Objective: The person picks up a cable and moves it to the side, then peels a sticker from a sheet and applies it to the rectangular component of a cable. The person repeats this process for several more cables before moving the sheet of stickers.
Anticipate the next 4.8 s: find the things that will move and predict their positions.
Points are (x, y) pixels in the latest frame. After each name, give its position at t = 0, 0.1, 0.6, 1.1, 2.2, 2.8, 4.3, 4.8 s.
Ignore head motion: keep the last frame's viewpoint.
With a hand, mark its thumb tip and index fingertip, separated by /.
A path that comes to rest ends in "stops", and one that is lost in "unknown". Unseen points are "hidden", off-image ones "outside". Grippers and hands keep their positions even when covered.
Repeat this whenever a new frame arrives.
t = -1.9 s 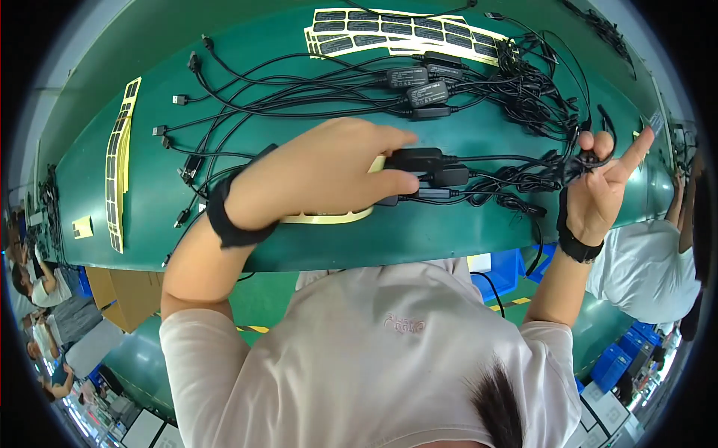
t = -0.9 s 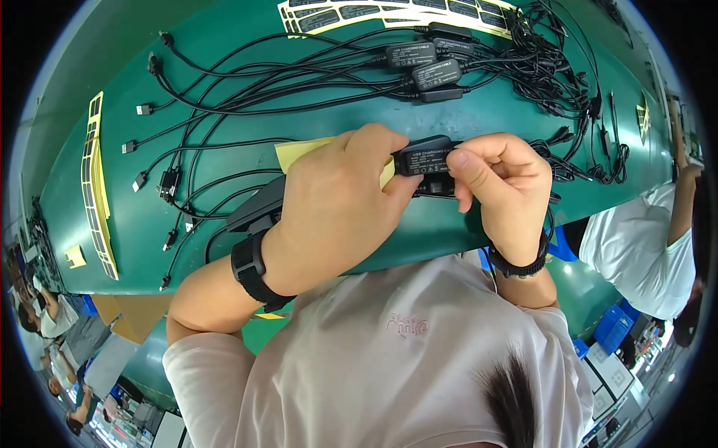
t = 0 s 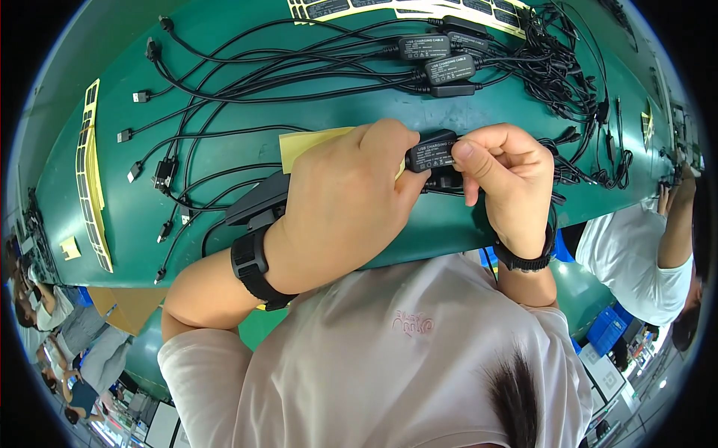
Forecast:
black cable with rectangular module: (431, 148) (431, 148) (428, 149) (428, 148) (617, 85) (468, 37) (490, 36) (490, 36)
yellow sticker backing sheet: (312, 147) (312, 146) (310, 149) (309, 146) (52, 126) (119, 85) hidden (74, 231)
black printed label sticker: (432, 155) (432, 155) (429, 154) (428, 151) (618, 84) (469, 37) (490, 35) (490, 35)
left hand: (415, 174)/(401, 142) (415, 174)/(401, 142) (416, 174)/(403, 143) (418, 171)/(404, 138) (217, 51)/(202, 40) (203, 85)/(203, 54) unknown
right hand: (456, 147)/(455, 147) (456, 147)/(455, 147) (448, 151)/(452, 147) (458, 144)/(470, 133) (655, 122)/(665, 108) (556, 26)/outside unknown

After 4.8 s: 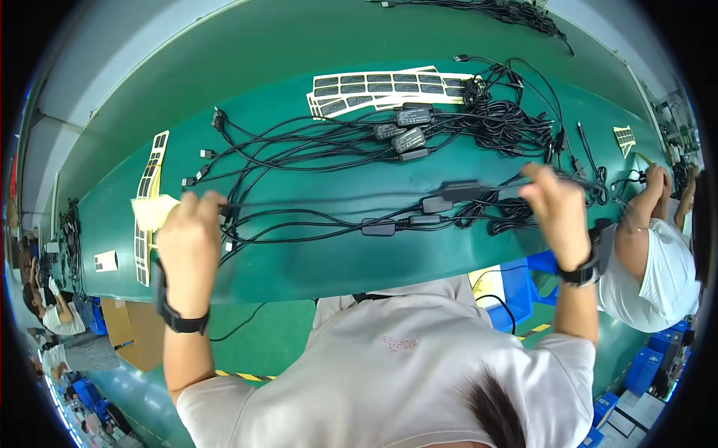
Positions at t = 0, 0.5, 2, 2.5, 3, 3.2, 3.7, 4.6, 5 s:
black cable with rectangular module: (460, 190) (415, 182) stops
yellow sticker backing sheet: (154, 213) (275, 211) (382, 168) (387, 188) (345, 174) (360, 205) hidden hidden hidden
black printed label sticker: hidden hidden hidden hidden hidden (416, 137) (452, 129) (429, 194) (429, 194)
left hand: (208, 204)/(211, 198) (270, 166)/(269, 138) (393, 165)/(394, 142) (395, 201)/(386, 191) (356, 155)/(357, 154) (371, 178)/(372, 167) (406, 204)/(404, 173) (409, 212)/(407, 179) (410, 212)/(408, 179)
right hand: (523, 180)/(532, 161) (465, 203)/(461, 148) (397, 178)/(396, 160) (403, 199)/(402, 181) (461, 215)/(458, 190) (442, 189)/(436, 148) (447, 177)/(454, 146) (444, 191)/(444, 186) (444, 189)/(444, 185)

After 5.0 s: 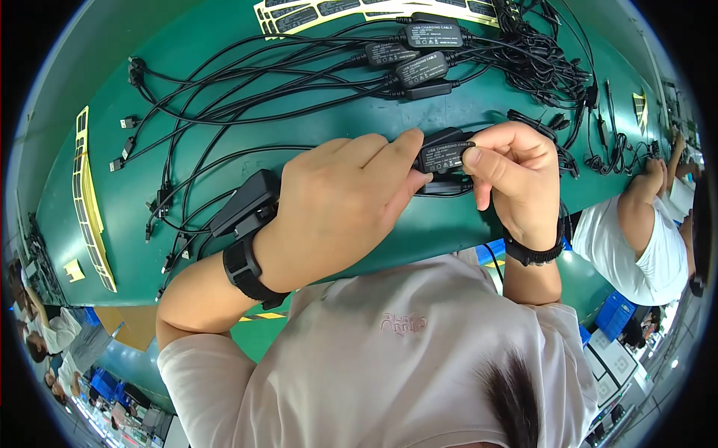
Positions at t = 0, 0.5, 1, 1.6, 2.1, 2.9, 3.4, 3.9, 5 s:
black cable with rectangular module: (442, 146) (441, 146) (440, 146) (445, 148) (441, 140) (442, 174) (427, 177) (426, 166) (415, 171)
yellow sticker backing sheet: hidden hidden hidden hidden hidden hidden (381, 188) (371, 175) (386, 188)
black printed label sticker: (447, 157) (442, 155) (440, 151) (441, 153) (436, 142) (433, 173) (424, 177) hidden hidden
left hand: (418, 181)/(419, 136) (416, 179)/(417, 135) (413, 180)/(417, 133) (413, 181)/(418, 133) (402, 167)/(412, 122) (412, 186)/(414, 150) (406, 189)/(409, 163) (401, 178)/(395, 156) (404, 190)/(392, 175)
right hand: (470, 152)/(469, 147) (464, 153)/(466, 148) (457, 153)/(462, 145) (463, 160)/(472, 150) (469, 163)/(490, 118) (454, 159)/(483, 136) (434, 179)/(431, 186) (426, 183)/(423, 173) (417, 200)/(408, 157)

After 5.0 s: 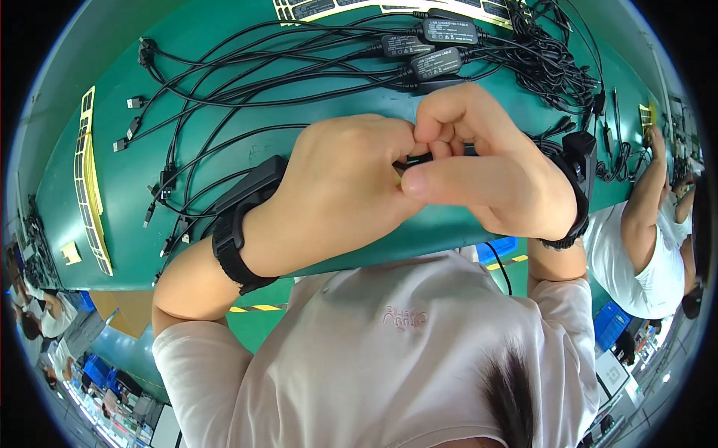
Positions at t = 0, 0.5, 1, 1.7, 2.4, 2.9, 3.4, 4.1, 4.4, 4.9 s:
black cable with rectangular module: (432, 160) (439, 168) (455, 161) (456, 157) (451, 163) (440, 161) (451, 160) (448, 155) stops
yellow sticker backing sheet: (398, 178) (390, 168) (386, 170) (381, 173) (380, 173) (379, 173) hidden hidden hidden hidden
black printed label sticker: hidden hidden (463, 154) (463, 157) (464, 137) (509, 139) (464, 168) (452, 167) (454, 169) (474, 181)
left hand: (416, 181)/(405, 166) (421, 189)/(414, 157) (435, 177)/(445, 145) (426, 176)/(433, 135) (438, 155)/(429, 150) (433, 190)/(426, 128) (421, 181)/(430, 136) (420, 181)/(435, 135) (419, 177)/(432, 130) (420, 168)/(428, 132)
right hand: (430, 191)/(424, 146) (440, 192)/(454, 175) (468, 155)/(482, 166) (470, 153)/(475, 139) (506, 135)/(511, 107) (529, 148)/(526, 144) (483, 169)/(486, 176) (472, 166)/(476, 166) (475, 173)/(480, 166) (487, 185)/(500, 171)

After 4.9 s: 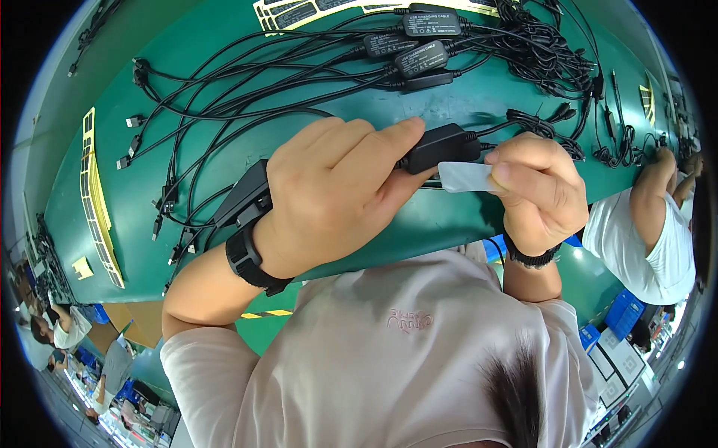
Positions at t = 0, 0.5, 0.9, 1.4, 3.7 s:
black cable with rectangular module: (435, 147) (447, 183) (441, 174) (441, 164) (449, 157)
black printed label sticker: (466, 177) (471, 163) (448, 162) (488, 144) hidden
left hand: (412, 166)/(415, 130) (421, 170)/(432, 153) (424, 164)/(423, 149) (427, 182)/(419, 128) (425, 180)/(417, 145)
right hand: (480, 180)/(491, 165) (489, 168)/(502, 153) (467, 184)/(472, 171) (514, 147)/(509, 150) unknown

